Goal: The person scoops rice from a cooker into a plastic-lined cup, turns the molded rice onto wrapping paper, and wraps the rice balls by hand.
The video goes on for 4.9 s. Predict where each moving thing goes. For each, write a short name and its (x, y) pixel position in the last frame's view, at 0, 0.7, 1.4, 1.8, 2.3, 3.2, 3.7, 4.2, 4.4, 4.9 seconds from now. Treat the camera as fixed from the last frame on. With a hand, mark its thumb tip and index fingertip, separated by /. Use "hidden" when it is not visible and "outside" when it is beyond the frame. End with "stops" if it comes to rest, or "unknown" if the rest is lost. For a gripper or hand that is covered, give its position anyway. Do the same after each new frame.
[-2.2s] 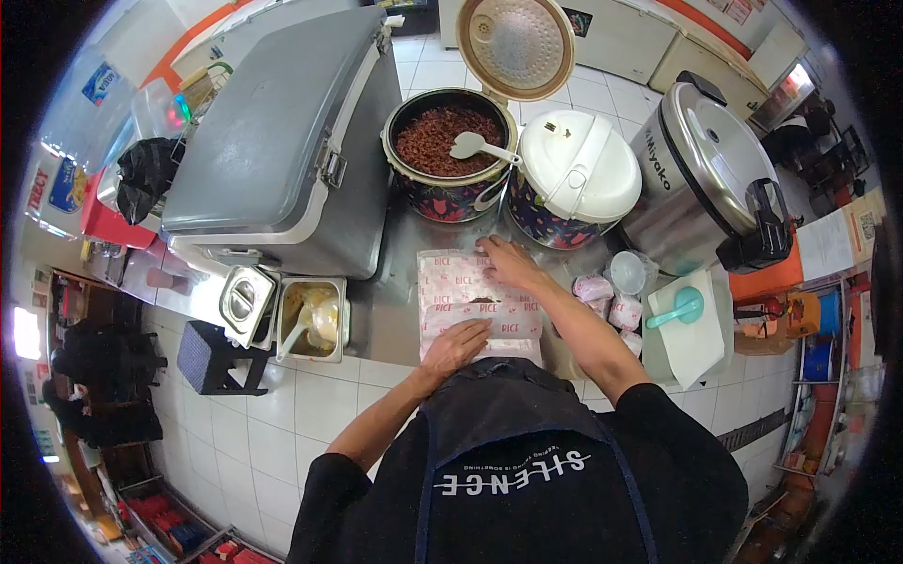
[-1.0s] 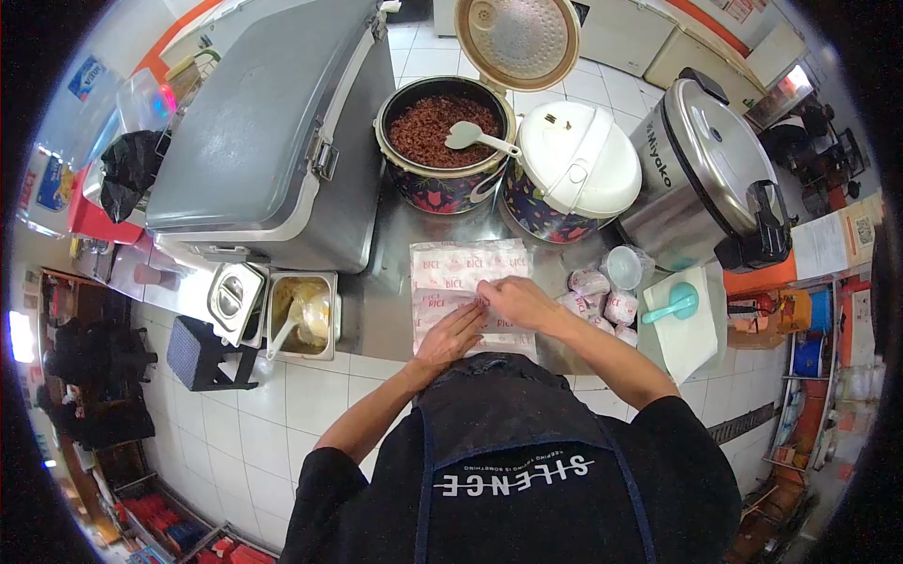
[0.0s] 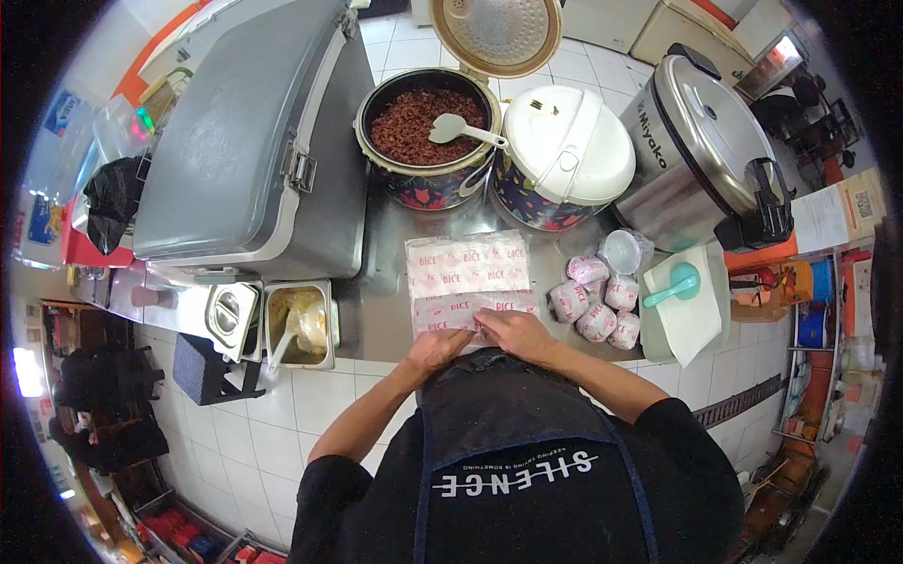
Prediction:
RICE-printed paper wrapper: (470, 312) (476, 309) (478, 310) (478, 307) (482, 315) (463, 325) (460, 315) (570, 290) (608, 293) (496, 309)
left hand: (463, 344)/(469, 333) (449, 322)/(447, 314) (460, 313)/(455, 313) (457, 293)/(463, 288) (468, 308)/(471, 301) (469, 320)/(458, 312) (471, 310)/(472, 317) (495, 288)/(502, 284) (509, 302)/(508, 291) (480, 267)/(502, 289)
right hand: (488, 332)/(480, 318) (515, 313)/(516, 305) (508, 320)/(500, 312) (500, 300)/(492, 286) (495, 325)/(472, 296) (471, 333)/(483, 313) (467, 327)/(474, 301) (568, 292)/(575, 277) (605, 295)/(610, 287) (508, 327)/(512, 312)

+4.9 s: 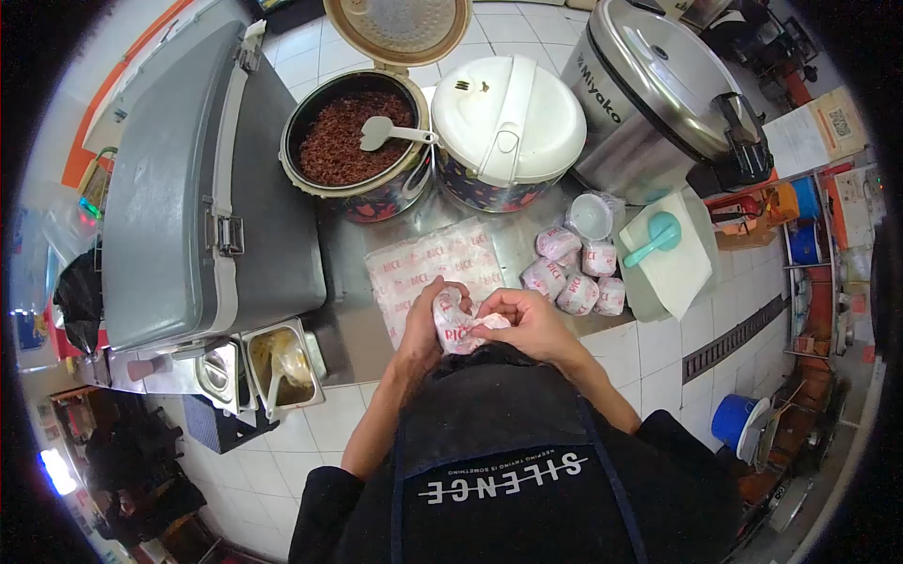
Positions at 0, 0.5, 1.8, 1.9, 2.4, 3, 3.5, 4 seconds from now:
white rice paddle: (388, 133) (388, 133) (388, 133) (388, 133) (373, 138) (361, 123) (361, 148) (363, 80)
plastic-lined cup: (590, 216) (590, 216) (467, 252) (417, 276) (361, 277) (330, 222) (330, 220) (301, 159)
RICE-printed paper wrapper: (457, 323) (466, 310) hidden hidden (578, 265) stops
left hand: (436, 276)/(464, 294) (452, 269)/(473, 296) (398, 270)/(433, 244) (365, 275)/(412, 245) (312, 301)/(347, 262) (286, 227)/(314, 201) (287, 225)/(316, 206) (275, 153)/(280, 168)
right hand: (476, 335)/(478, 318) (489, 322)/(488, 286) (486, 262)/(520, 188) (427, 205)/(458, 144) (383, 132)/(390, 126) (362, 110)/(367, 106) (352, 143)/(355, 138) (359, 65)/(359, 64)

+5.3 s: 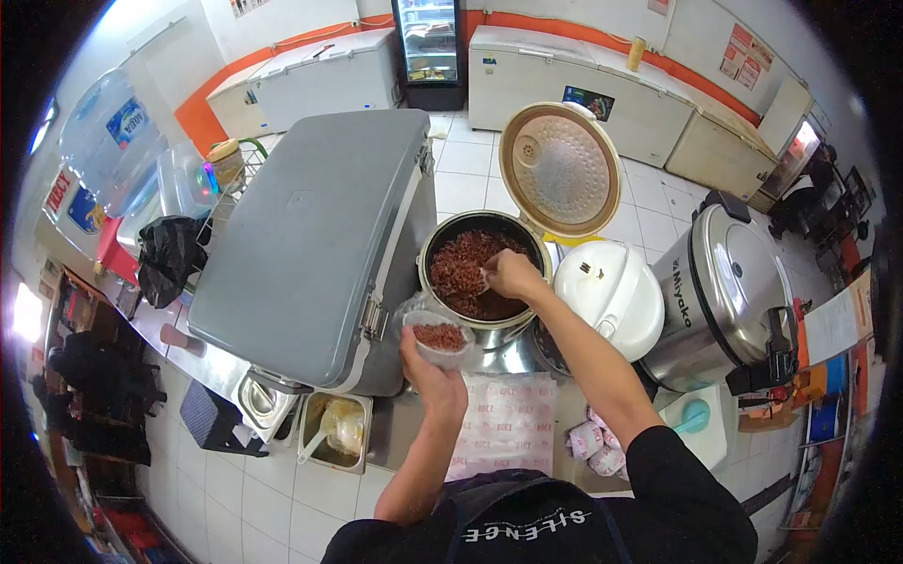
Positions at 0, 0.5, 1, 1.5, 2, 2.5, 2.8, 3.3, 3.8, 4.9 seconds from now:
white rice paddle: (487, 275) (494, 263) (503, 246) (469, 280) (453, 262) (472, 286) (479, 284) (499, 239) (508, 251) (477, 254)
plastic-lined cup: (436, 337) (450, 265) (449, 286) (446, 313) (447, 394) (428, 380) (433, 357) (473, 287) (473, 279) (455, 280)
molded red rice portion: (437, 337) (443, 312) (448, 285) (445, 312) (446, 395) (427, 379) (434, 357) (471, 285) (473, 277) (456, 279)
left hand: (401, 331)/(419, 319) (453, 245)/(453, 256) (406, 290)/(436, 261) (402, 304)/(438, 278) (403, 392)/(439, 370) (386, 380)/(418, 357) (394, 357)/(423, 336) (435, 283)/(453, 271) (433, 277)/(457, 254) (414, 285)/(440, 254)
right hand: (489, 277)/(492, 272) (504, 284)/(490, 254) (529, 255)/(528, 241) (494, 280)/(489, 274) (476, 264)/(472, 259) (486, 298)/(492, 288) (488, 291)/(488, 283) (521, 262)/(518, 234) (534, 271)/(529, 252) (497, 265)/(499, 273)

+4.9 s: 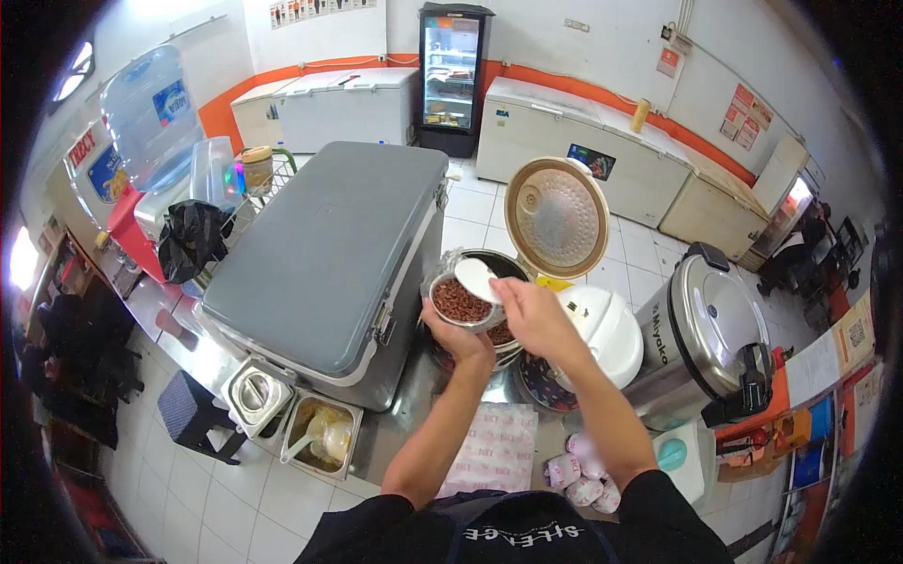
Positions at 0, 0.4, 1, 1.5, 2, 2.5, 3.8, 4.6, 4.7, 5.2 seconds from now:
white rice paddle: (480, 281) (500, 282) (498, 319) (488, 275) (473, 306) (480, 316) stops
plastic-lined cup: (459, 300) (446, 318) (438, 400) (443, 359) (454, 332) (462, 432) (615, 429) stops
molded red rice portion: (459, 300) (444, 318) (439, 401) (441, 362) (454, 332) (461, 433) (485, 467) stops
left hand: (422, 301)/(448, 277) (405, 319)/(432, 294) (400, 403)/(431, 378) (400, 358)/(432, 338) (413, 323)/(447, 302) (428, 430)/(455, 416) (460, 505)/(459, 496) (462, 492)/(465, 484) (442, 500)/(450, 492) (435, 474)/(431, 484)
right hand: (498, 286)/(498, 296) (520, 285)/(514, 293) (523, 342)/(529, 331) (509, 307)/(503, 296) (509, 334)/(499, 320) (500, 428)/(492, 418) (631, 428)/(617, 420) (512, 494)/(515, 491) (514, 503)/(516, 500) (521, 482)/(519, 481)

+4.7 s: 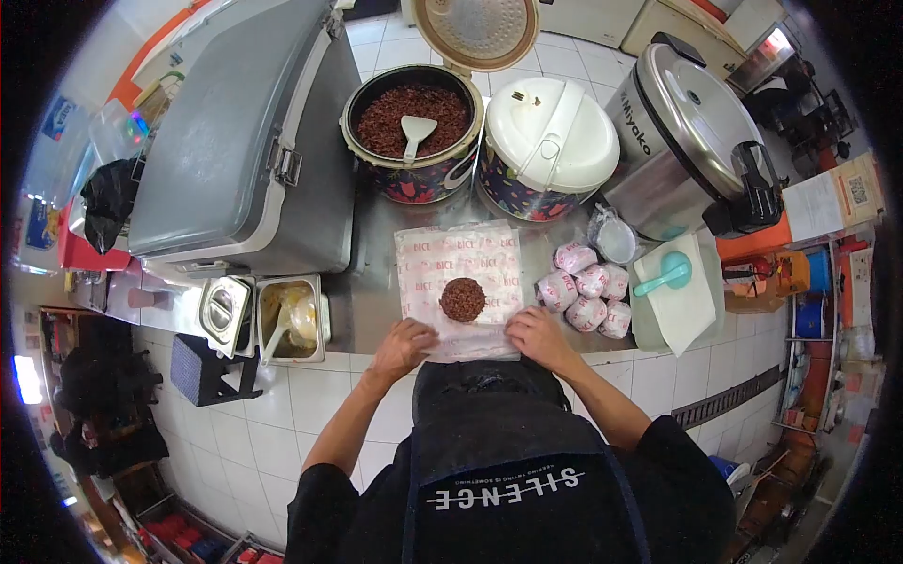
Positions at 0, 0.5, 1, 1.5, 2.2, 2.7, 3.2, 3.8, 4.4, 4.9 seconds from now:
RICE-printed paper wrapper: (460, 288) (466, 289) (463, 285) (461, 292) (455, 319) (465, 320) (464, 312) (464, 316) (441, 315) (438, 328)
left hand: (430, 352)/(436, 340) (416, 324)/(416, 336) (445, 328)/(438, 319) (463, 343)/(471, 328) (467, 340)/(473, 324) (457, 367)/(464, 354) (430, 327)/(427, 313) (447, 328)/(448, 314) (437, 308)/(448, 297) (472, 320)/(474, 311)
right hand: (509, 339)/(510, 334) (511, 312)/(509, 311) (489, 275)/(497, 261) (464, 275)/(460, 262) (476, 314)/(467, 299) (478, 337)/(471, 322) (500, 311)/(501, 309) (489, 311)/(488, 304) (476, 322)/(466, 304) (478, 339)/(478, 327)

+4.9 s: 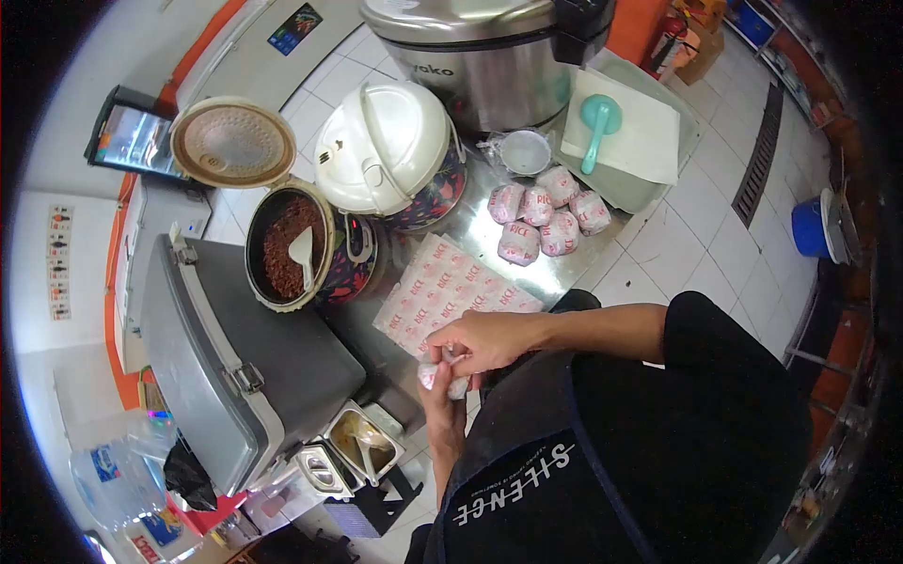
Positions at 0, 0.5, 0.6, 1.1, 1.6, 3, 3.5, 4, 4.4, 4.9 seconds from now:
white rice paddle: (302, 252) (302, 252) (302, 252) (302, 252) (302, 252) (258, 236) (274, 262) (274, 272) (262, 236) (276, 232)
plastic-lined cup: (523, 152) (523, 152) (523, 152) (523, 152) (493, 164) (349, 348) (350, 352) (349, 351) (342, 350) (331, 311)
RICE-printed paper wrapper: (443, 372) (453, 329) (477, 293) (563, 197) (537, 211) stops
left hand: (442, 360)/(448, 342) (470, 337)/(462, 312) (442, 315)/(469, 278) (476, 300)/(483, 284) (427, 308)/(429, 292) (319, 388)/(329, 345) (321, 390)/(330, 348) (319, 388)/(329, 346) (315, 385)/(325, 345) (306, 335)/(314, 306)
right hand: (452, 375)/(450, 362) (491, 349)/(467, 311) (495, 317)/(479, 279) (574, 186)/(581, 174) (487, 190)/(505, 139) (264, 232)/(260, 226) (273, 259)/(266, 249) (279, 264)/(268, 262) (251, 229)/(250, 228) (275, 225)/(267, 231)

